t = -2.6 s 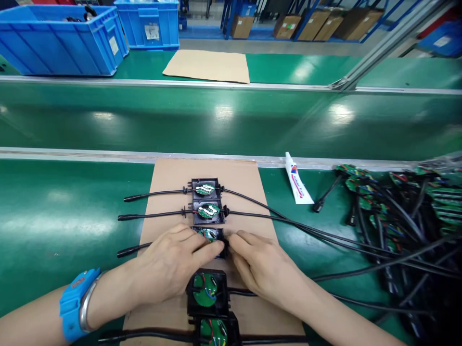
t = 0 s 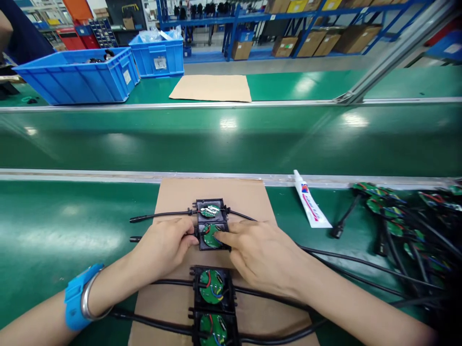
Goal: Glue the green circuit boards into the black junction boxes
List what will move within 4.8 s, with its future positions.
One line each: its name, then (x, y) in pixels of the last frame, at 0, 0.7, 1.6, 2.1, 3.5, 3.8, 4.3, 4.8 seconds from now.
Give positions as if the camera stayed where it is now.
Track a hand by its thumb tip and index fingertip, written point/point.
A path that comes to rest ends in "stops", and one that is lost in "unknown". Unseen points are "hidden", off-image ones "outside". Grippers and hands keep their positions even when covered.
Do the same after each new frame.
black junction box with board and cables: (212, 236) (211, 243) (216, 245) (216, 246) (214, 260) (210, 256) stops
left hand: (192, 236)/(192, 238) (191, 244)/(194, 248) (202, 255)/(216, 254) (200, 260)/(217, 253) (200, 254)/(222, 251) (183, 211)/(183, 212) (192, 211)/(191, 212) (189, 212)/(191, 214)
right hand: (233, 248)/(221, 244) (227, 257)/(216, 250) (238, 266)/(223, 251) (241, 255)/(241, 267) (240, 250)/(239, 262) (238, 214)/(232, 208) (233, 220)/(229, 224) (226, 216)/(209, 212)

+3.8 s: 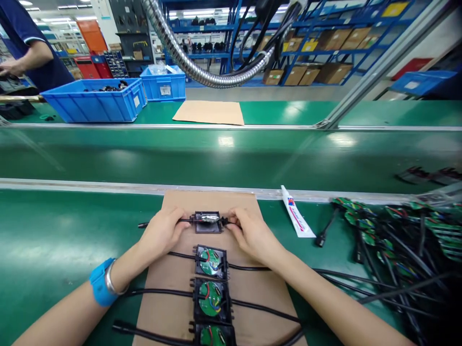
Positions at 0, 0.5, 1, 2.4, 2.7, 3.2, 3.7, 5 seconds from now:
black junction box with board and cables: (208, 222) (209, 222) (206, 220) (207, 229) (209, 229) stops
left hand: (185, 220)/(185, 221) (193, 219)/(192, 221) (190, 221)/(192, 223) (188, 239)/(200, 229) (194, 239)/(205, 234) (196, 241)/(208, 239) (195, 243)/(211, 238) (194, 244)/(219, 233)
right hand: (234, 223)/(229, 218) (229, 228)/(225, 232) (223, 225)/(208, 221) (215, 242)/(211, 239) (218, 241)/(213, 239) (217, 241)/(214, 239) (227, 236)/(226, 243) (228, 229)/(224, 233)

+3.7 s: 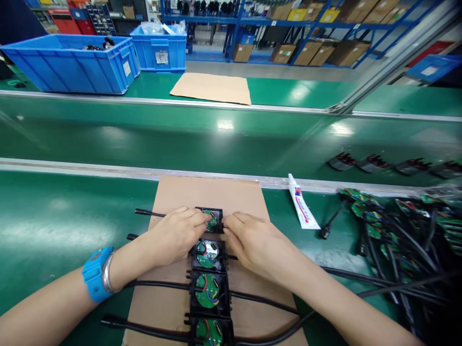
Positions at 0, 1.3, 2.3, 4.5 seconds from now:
left hand: (192, 234)/(210, 228) (191, 235)/(219, 223) outside/(172, 326) outside
right hand: (228, 228)/(226, 235) (229, 220)/(224, 224) outside/(229, 307) unknown

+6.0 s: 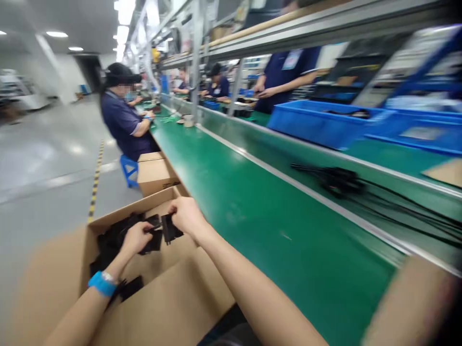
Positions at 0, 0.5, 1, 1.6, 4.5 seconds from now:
black junction box: hidden (399, 262) outside outside hidden
black junction box: (172, 227) outside hidden outside hidden
left hand: (153, 231)/(152, 227) (370, 274)/(376, 271) outside outside unknown
right hand: (171, 217)/(170, 215) outside unknown

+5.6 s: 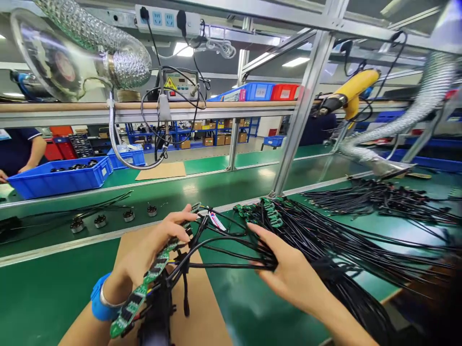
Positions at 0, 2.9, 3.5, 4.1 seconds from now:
green circuit board with cables: hidden (165, 255) (154, 242) (154, 239)
left hand: (172, 300)/(190, 240) (116, 330)/(142, 284) (131, 245)/(129, 254) (130, 248)/(130, 253)

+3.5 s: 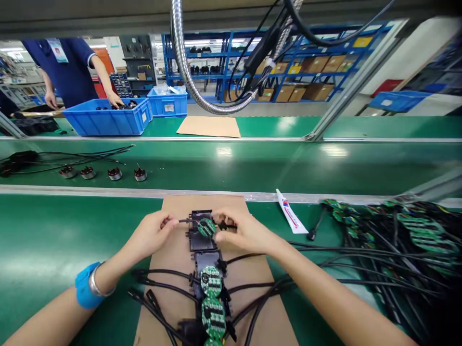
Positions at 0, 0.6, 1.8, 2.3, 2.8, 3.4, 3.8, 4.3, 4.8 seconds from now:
green circuit board with cables: (206, 228) (203, 218) stops
green circuit board with cables: (212, 281) (212, 281) (207, 237) (203, 239) stops
green circuit board with cables: (214, 315) (214, 315) (214, 315) (217, 326) (208, 262) (214, 268) (208, 265) (204, 265) (204, 265)
green circuit board with cables: (214, 341) (214, 341) (214, 341) (214, 341) (214, 341) (214, 341) (214, 341) (214, 341) outside
left hand: (178, 221)/(174, 230) (175, 220)/(174, 224) (180, 240)/(182, 241) (182, 291)/(186, 294) (176, 258)/(179, 262) (177, 258)/(177, 265) (169, 258)/(171, 262) (178, 298)/(179, 293) (183, 321)/(186, 327)
right hand: (218, 235)/(216, 224) (224, 214)/(220, 218) (231, 238)/(228, 244) (224, 332)/(225, 322) (232, 266)/(226, 260) (238, 262)/(232, 266) (233, 265)/(227, 266) (230, 300)/(223, 290) outside

